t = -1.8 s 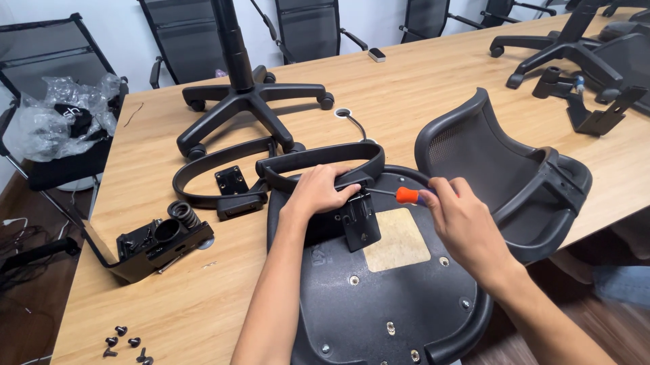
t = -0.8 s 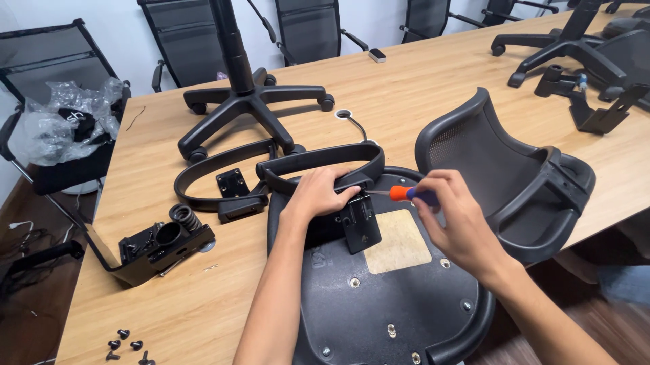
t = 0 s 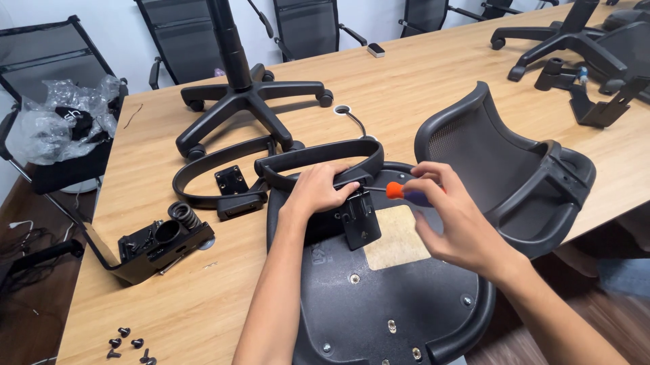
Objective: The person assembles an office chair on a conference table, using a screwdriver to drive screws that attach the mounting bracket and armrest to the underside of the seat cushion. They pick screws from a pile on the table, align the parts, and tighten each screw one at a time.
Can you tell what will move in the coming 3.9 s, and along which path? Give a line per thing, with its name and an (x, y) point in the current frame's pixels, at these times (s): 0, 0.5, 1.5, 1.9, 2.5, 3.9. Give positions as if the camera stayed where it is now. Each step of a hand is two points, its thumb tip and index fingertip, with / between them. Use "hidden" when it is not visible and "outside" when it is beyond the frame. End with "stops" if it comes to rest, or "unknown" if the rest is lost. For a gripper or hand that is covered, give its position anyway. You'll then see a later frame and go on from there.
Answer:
orange and blue screwdriver: (396, 191) (394, 192) (400, 195) (398, 202) (391, 210) (372, 164)
black loop armrest: (320, 163) (320, 164) (316, 163) (313, 164) (313, 164) (305, 162)
black metal mounting bracket: (360, 220) (360, 221) (366, 251) stops
left hand: (357, 187)/(352, 171) (357, 187)/(351, 170) (355, 200)/(370, 174) (349, 203)/(370, 184) (357, 220)/(363, 209) (329, 167)/(326, 158)
right hand: (414, 217)/(407, 190) (412, 215)/(402, 194) (411, 207)/(411, 189) (409, 211)/(408, 192) (402, 213)/(399, 198) (388, 166)/(393, 159)

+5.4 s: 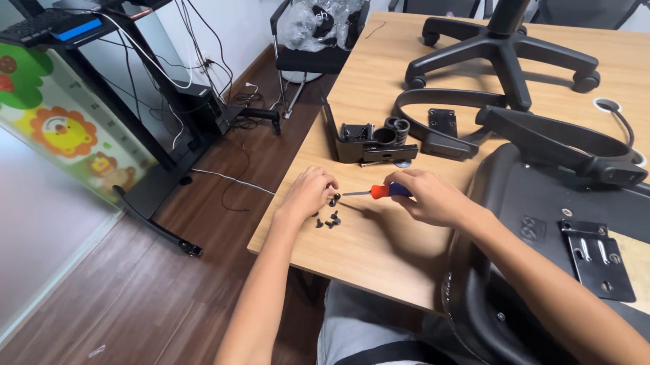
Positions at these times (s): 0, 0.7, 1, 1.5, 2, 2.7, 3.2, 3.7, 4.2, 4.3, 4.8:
orange and blue screwdriver: (381, 191) (507, 174) (586, 218) (618, 253) (622, 228) (551, 131) (453, 112) (446, 115) (445, 121) (446, 118) (537, 106)
black metal mounting bracket: (597, 260) (597, 260) (597, 260) (591, 275) (582, 261) (496, 134) (433, 114) (431, 116) (432, 118) (432, 117) (435, 123)
left hand: (333, 191)/(333, 188) (471, 166)/(470, 160) (562, 199)/(561, 187) (574, 248)/(579, 221) (562, 222)/(564, 180) (467, 133)/(479, 124) (438, 126)/(421, 122) (437, 127)/(426, 117) (436, 135)/(427, 119) (437, 132)/(428, 117) (509, 120)/(494, 118)
right hand: (395, 200)/(388, 182) (521, 196)/(525, 172) (591, 244)/(601, 219) (618, 273)/(634, 259) (595, 246)/(613, 239) (526, 142)/(538, 134) (444, 121)/(459, 104) (440, 126)/(449, 111) (444, 131)/(450, 116) (446, 129)/(452, 114) (536, 120)/(540, 97)

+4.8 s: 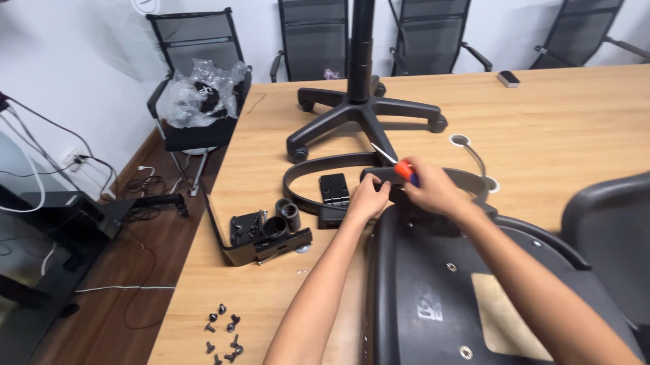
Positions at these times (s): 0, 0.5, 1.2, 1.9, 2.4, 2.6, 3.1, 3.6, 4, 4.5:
orange and blue screwdriver: (404, 170) (469, 191) (390, 166) (352, 186) (355, 184) (364, 179) (444, 206) (490, 251) (485, 271) (457, 277)
black loop armrest: (427, 191) (419, 196) (333, 175) (319, 184) (324, 185) (320, 189) (331, 206) stops
black chair seat cushion: (483, 306) (483, 306) (483, 306) (483, 306) (483, 306) (483, 306) (487, 325) (485, 337) (495, 352) (505, 358)
left hand: (389, 183)/(377, 181) (397, 193)/(373, 190) (310, 170)/(292, 167) (294, 188)/(280, 174) (298, 187)/(288, 177) (310, 177)/(301, 163) (408, 220)/(408, 204) (404, 255)/(413, 230) (412, 267)/(406, 260) (409, 283)/(409, 275)
right hand: (408, 183)/(404, 161) (464, 199)/(475, 192) (386, 176)/(394, 164) (353, 193)/(357, 184) (354, 193)/(356, 181) (362, 190)/(363, 175) (445, 222)/(446, 194) (500, 261)/(501, 246) (490, 255)/(497, 248) (454, 248)/(465, 252)

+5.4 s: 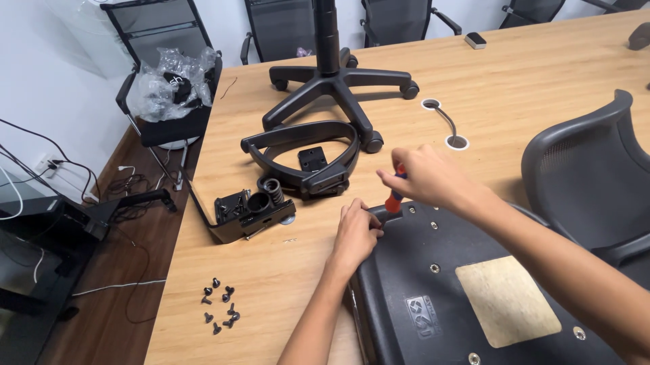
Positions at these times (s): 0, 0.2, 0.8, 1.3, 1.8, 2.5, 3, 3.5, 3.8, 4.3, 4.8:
orange and blue screwdriver: (393, 203) (389, 205) (395, 199) (390, 199) (379, 197) (376, 199) (382, 201) (376, 199) stops
left hand: (378, 235)/(378, 226) (374, 231)/(380, 224) (366, 227)/(372, 202) (373, 227)/(376, 220) (371, 225)/(375, 210) (374, 220)/(378, 220) (376, 221)/(381, 212) (376, 206)/(383, 198) (379, 199)/(384, 196) (389, 203)/(383, 198) (382, 207)/(382, 202)
right hand: (379, 173)/(400, 171) (370, 175)/(396, 175) (381, 161)/(405, 167) (380, 157)/(405, 168) (365, 155)/(390, 166) (367, 180)/(377, 165) (381, 186)/(380, 172) (371, 188)/(366, 177) (371, 183)/(360, 161) (369, 162)/(382, 177) (354, 161)/(361, 176)

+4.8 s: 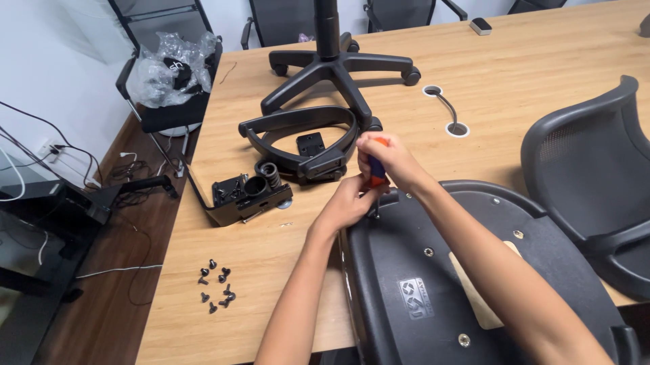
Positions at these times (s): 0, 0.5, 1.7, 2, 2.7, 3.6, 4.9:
orange and blue screwdriver: (378, 179) (381, 186) (399, 188) (405, 185) (390, 182) (388, 182) (393, 178)
left hand: (386, 190)/(385, 185) (390, 193)/(382, 187) (364, 196)/(367, 193) (364, 196)/(366, 193) (363, 195)/(367, 194) stops
right hand: (358, 141)/(365, 158) (373, 134)/(381, 160) (402, 164)/(419, 163) (423, 172)/(419, 161) (379, 153)/(402, 151) (374, 157)/(397, 151) (378, 146)/(412, 156)

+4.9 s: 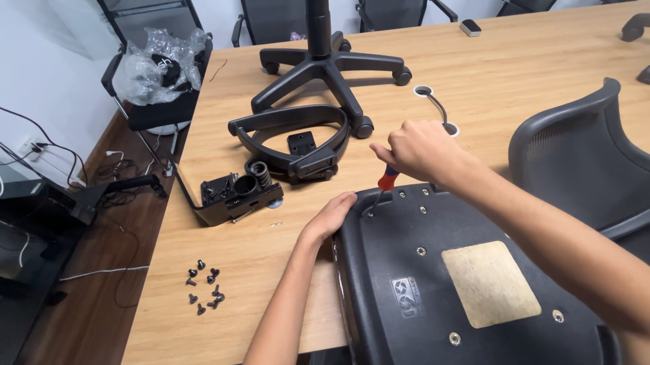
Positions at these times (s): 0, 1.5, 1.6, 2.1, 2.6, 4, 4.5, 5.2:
right hand: (373, 149)/(406, 159) (371, 160)/(386, 158) (377, 161)/(385, 155) (368, 129)/(403, 152) (372, 144)/(394, 155) (356, 158)/(380, 163) (354, 167)/(386, 164) (369, 132)/(399, 144)

